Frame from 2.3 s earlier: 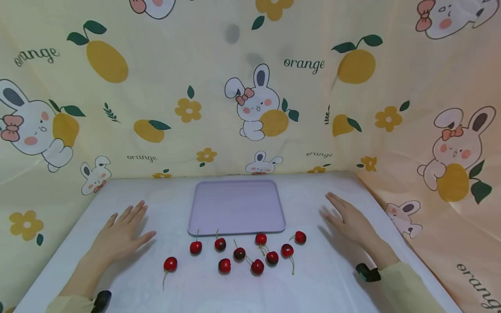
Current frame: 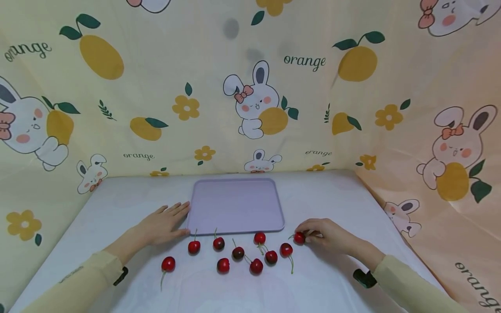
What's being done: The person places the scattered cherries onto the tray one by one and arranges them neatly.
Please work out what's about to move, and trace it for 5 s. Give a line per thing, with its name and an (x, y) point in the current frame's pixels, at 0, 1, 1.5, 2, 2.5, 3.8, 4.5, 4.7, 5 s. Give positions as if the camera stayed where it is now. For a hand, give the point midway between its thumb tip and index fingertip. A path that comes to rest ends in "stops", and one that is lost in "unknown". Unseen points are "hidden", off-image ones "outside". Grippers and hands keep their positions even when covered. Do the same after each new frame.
red cherry: (299, 238) (298, 239) (298, 239) (298, 236) (289, 222) (236, 187) (215, 180) (211, 182) (209, 184)
right hand: (305, 236) (303, 238) (302, 238) (302, 237) (294, 222) (240, 188) (220, 181) (216, 181) (214, 185)

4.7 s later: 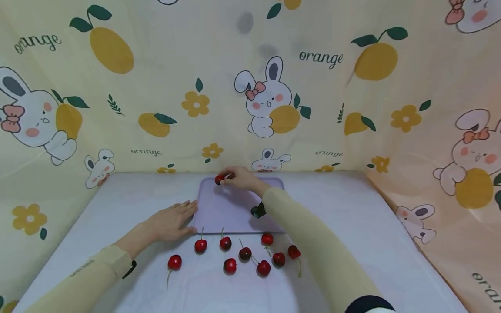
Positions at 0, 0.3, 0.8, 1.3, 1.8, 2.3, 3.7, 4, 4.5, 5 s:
right hand: (224, 180) (221, 183) (219, 183) (218, 184) (218, 183) (226, 180) (288, 236) (290, 246) (291, 254) (296, 256)

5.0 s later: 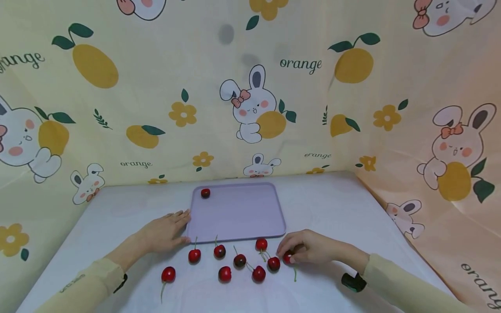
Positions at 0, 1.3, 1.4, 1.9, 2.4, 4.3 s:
red cherry: (288, 258) (288, 249) (286, 246) (275, 223) (261, 211) (224, 187)
right hand: (288, 258) (292, 248) (290, 245) (278, 224) (263, 211) (227, 189)

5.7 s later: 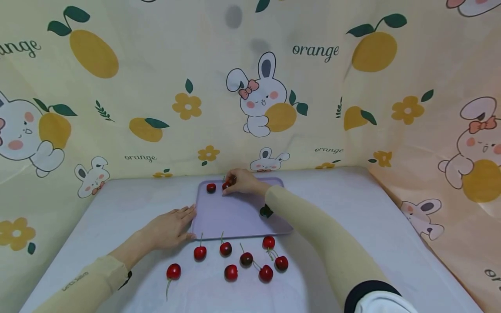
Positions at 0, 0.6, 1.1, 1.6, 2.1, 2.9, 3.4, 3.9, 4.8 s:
red cherry: (281, 263) (281, 263) (281, 263) (281, 263) (281, 263) (281, 264) (280, 265) (280, 265) (273, 248)
right hand: (230, 188) (236, 186) (251, 196) (272, 226) (285, 257) (287, 267) (285, 268) (286, 267) (278, 250)

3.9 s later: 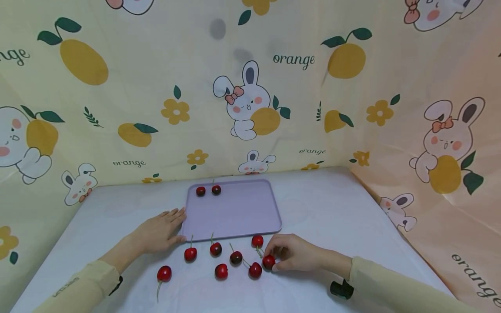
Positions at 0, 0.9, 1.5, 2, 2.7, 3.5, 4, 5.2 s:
red cherry: (268, 262) (261, 245) (254, 230) (250, 217) (244, 202) (238, 187) (235, 187) (232, 186)
right hand: (273, 263) (265, 246) (259, 230) (255, 218) (249, 203) (243, 188) (239, 188) (236, 187)

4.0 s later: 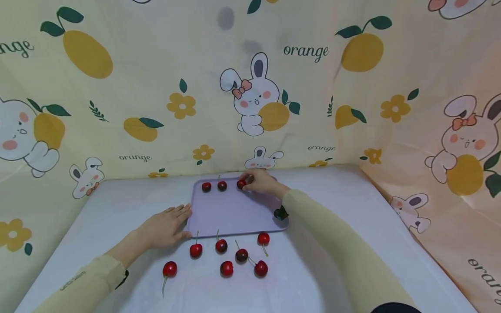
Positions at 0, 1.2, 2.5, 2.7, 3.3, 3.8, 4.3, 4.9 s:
right hand: (246, 184) (242, 184) (264, 205) (267, 216) (267, 238) (266, 243) stops

